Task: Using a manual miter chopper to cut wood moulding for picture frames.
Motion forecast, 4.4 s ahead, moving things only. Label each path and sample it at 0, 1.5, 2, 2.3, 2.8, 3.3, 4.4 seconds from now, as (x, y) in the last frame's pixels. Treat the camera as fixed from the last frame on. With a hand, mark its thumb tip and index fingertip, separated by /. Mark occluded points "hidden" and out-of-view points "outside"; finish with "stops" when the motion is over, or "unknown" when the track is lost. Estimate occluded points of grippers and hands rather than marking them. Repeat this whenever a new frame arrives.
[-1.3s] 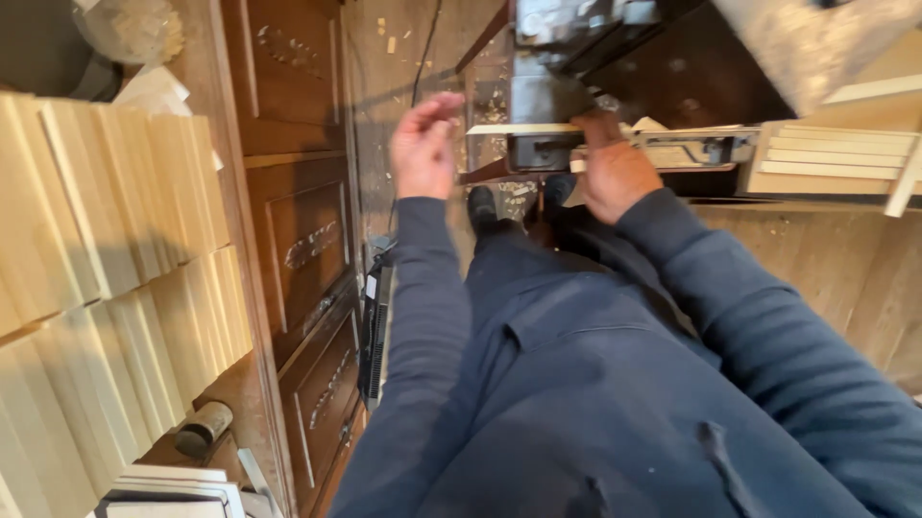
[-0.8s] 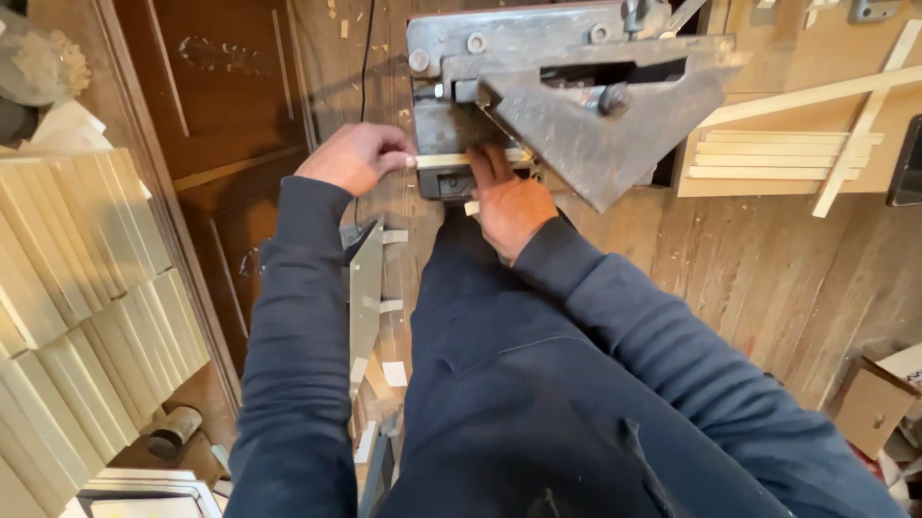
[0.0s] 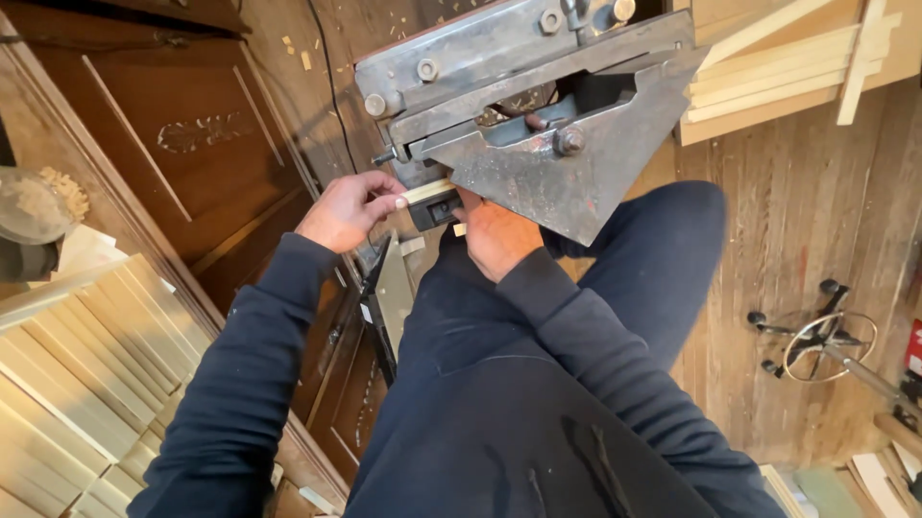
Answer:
short mitred wood strip: (432, 190) (444, 190) (445, 193) (445, 193) (444, 193) (443, 190) (302, 243)
left hand: (403, 202)/(399, 200) (387, 213)/(392, 214) (383, 211)/(391, 215) (383, 212)/(391, 215) (383, 212)/(391, 218) (386, 208)/(388, 220) (297, 284)/(348, 280)
right hand: (457, 216)/(461, 176) (464, 219)/(461, 179) (463, 223)/(460, 184) (465, 224)/(459, 184) (463, 224)/(459, 185) (463, 220)/(459, 182) (474, 231)/(448, 197)

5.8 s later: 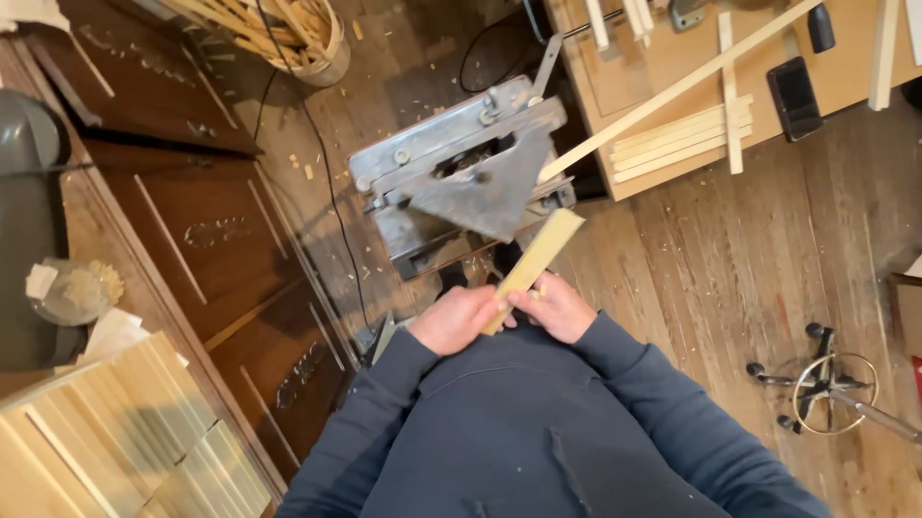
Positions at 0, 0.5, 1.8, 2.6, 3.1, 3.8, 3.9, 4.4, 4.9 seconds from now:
short mitred wood strip: (533, 266) (550, 213) (629, 213) (621, 178) (581, 189) (584, 170) (584, 171) (574, 184) (570, 185)
long wood moulding strip: (689, 82) (732, 37) (715, 53) (708, 99) (732, 116) (745, 102) (737, 104) (737, 100) (713, 116)
small wood block: (534, 294) (689, 40) (697, 59) (652, 137) hidden hidden hidden (581, 162) hidden
left hand: (502, 304)/(507, 310) (540, 255)/(544, 252) (591, 229)/(588, 221) (583, 198)/(578, 188) (550, 196)/(547, 196) (546, 204)/(529, 191) (549, 202)/(527, 188) (540, 197)/(533, 191) (534, 202)/(534, 198)
right hand: (512, 295)/(506, 296) (660, 47)/(672, 46) (705, 51)/(690, 47) (638, 140)/(628, 138) (603, 169)/(597, 175) (580, 171)/(554, 173) (567, 177)/(545, 173) (572, 177)/(580, 176) (588, 169)/(585, 178)

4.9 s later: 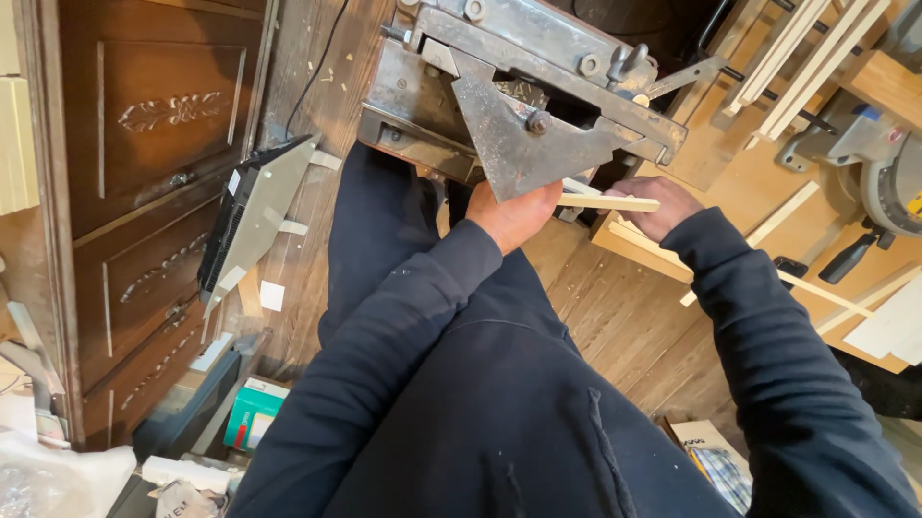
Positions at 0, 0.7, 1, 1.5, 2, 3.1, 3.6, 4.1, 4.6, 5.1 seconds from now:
short mitred wood strip: (594, 201) (595, 201) (593, 200) (594, 200) (595, 199) (604, 203) (601, 190) (601, 191) (447, 306) (341, 156)
long wood moulding strip: (749, 263) (750, 265) (748, 266) (751, 265) (748, 263) (766, 267) (757, 266) (765, 271) (724, 313) (550, 285)
small wood block: hidden hidden hidden hidden hidden hidden hidden hidden (636, 287) (505, 286)
left hand: (551, 184)/(553, 181) (542, 192)/(544, 186) (542, 193)/(543, 187) (542, 193)/(541, 188) (546, 185)/(549, 182) (555, 183)/(563, 166) (547, 183)/(546, 175) (548, 185)/(550, 174) (452, 275)/(453, 269) (368, 224)/(376, 181)
right hand: (616, 202)/(605, 206) (614, 207)/(609, 211) (613, 207)/(601, 206) (610, 206)/(599, 197) (607, 202)/(599, 195) (620, 205)/(604, 201) (612, 196)/(603, 190) (612, 196)/(602, 188) (622, 262)/(633, 258) (486, 261)/(500, 250)

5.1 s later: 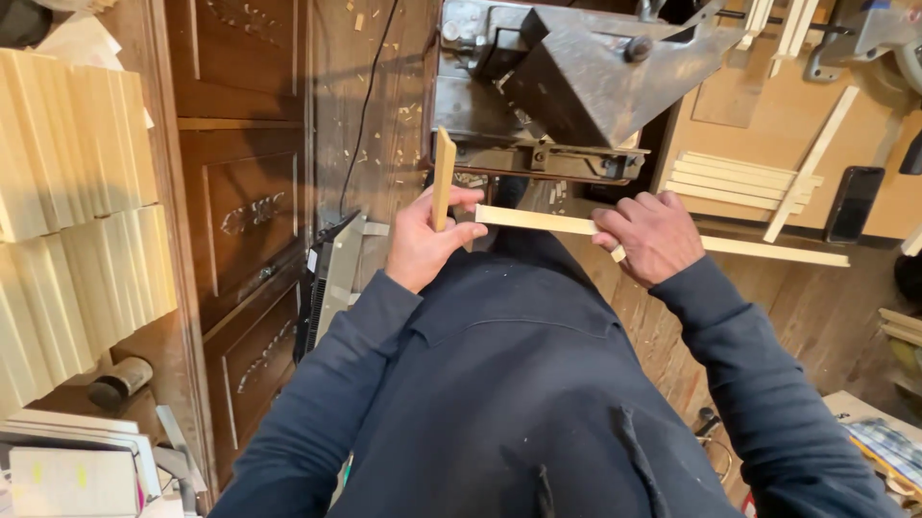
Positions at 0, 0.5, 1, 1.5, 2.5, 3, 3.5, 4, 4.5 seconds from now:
short mitred wood strip: (442, 181) (393, 185) (412, 155) (411, 151) (409, 93) (400, 86) (399, 85) (463, 117) (471, 121)
long wood moulding strip: (663, 236) (614, 266) (612, 282) (613, 283) (646, 146) (617, 140) (610, 136) (592, 133) (590, 132)
small wood block: (618, 253) (578, 270) (598, 253) (600, 251) hidden hidden (583, 163) (576, 159) (554, 184)
left hand: (481, 233)/(476, 194) (449, 222)/(441, 212) (462, 215)/(461, 188) (454, 201)/(456, 189) (400, 127)/(406, 116) (396, 121)/(391, 107) (364, 117)/(369, 88) (433, 123)/(450, 107) (408, 122)/(434, 110)
right hand: (592, 236)/(600, 223) (554, 251)/(560, 237) (571, 243)/(554, 264) (570, 245)/(554, 275) (618, 142)/(608, 120) (599, 153)/(586, 129) (595, 158)/(589, 133) (592, 157)/(583, 138) (564, 170)/(552, 145)

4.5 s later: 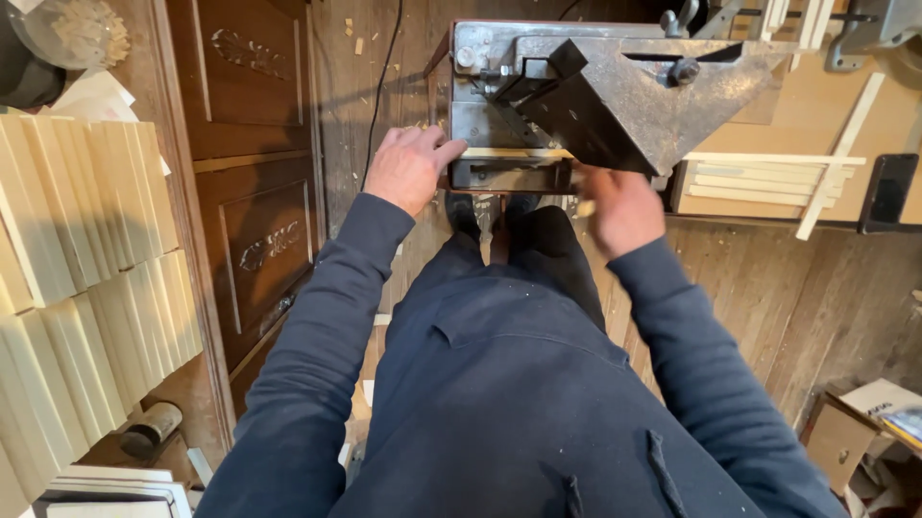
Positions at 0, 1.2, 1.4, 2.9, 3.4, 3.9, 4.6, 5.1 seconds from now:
short mitred wood strip: (497, 152) (440, 160) (440, 160) (449, 158) (454, 157) (492, 155) (444, 142) (479, 145)
long wood moulding strip: (619, 155) (594, 168) (599, 172) (606, 169) (609, 167) (617, 158) (639, 142) (628, 147)
small wood block: (585, 209) (498, 186) (497, 188) (504, 187) (515, 184) (513, 182) hidden hidden
left hand: (435, 160)/(459, 145) (391, 170)/(374, 152) (388, 162)/(375, 150) (392, 160)/(388, 150) (390, 157)/(385, 150) (484, 131)/(488, 128) (507, 173)/(515, 163) (468, 122)/(474, 115)
right hand: (594, 194)/(580, 170) (504, 185)/(486, 158) (498, 183)/(494, 162) (501, 181)/(491, 161) (506, 175)/(507, 147) (508, 171)/(516, 137) (511, 179)/(520, 125) (504, 170)/(509, 146)

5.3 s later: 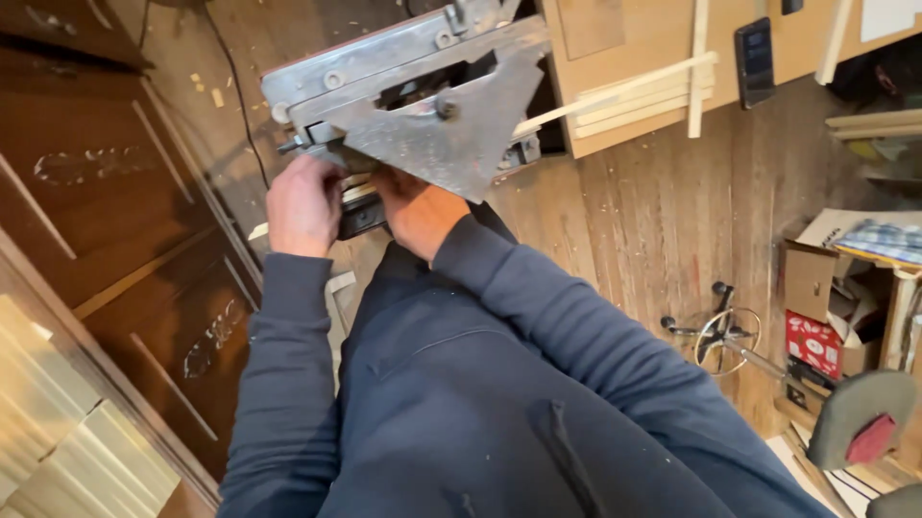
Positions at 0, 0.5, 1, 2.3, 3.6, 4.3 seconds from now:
short mitred wood strip: (356, 190) (362, 186) hidden (386, 182) (390, 185) (398, 184)
left hand: (337, 181)/(339, 173) (354, 186)/(347, 179) (351, 191)/(347, 179) (360, 189)/(358, 181) (370, 189)/(367, 181) (379, 187)/(375, 177)
right hand: (388, 196)/(380, 176) (387, 204)/(380, 176) (390, 202)/(377, 165) (419, 257)/(418, 248) (580, 129)/(571, 145) (559, 110)/(554, 124)

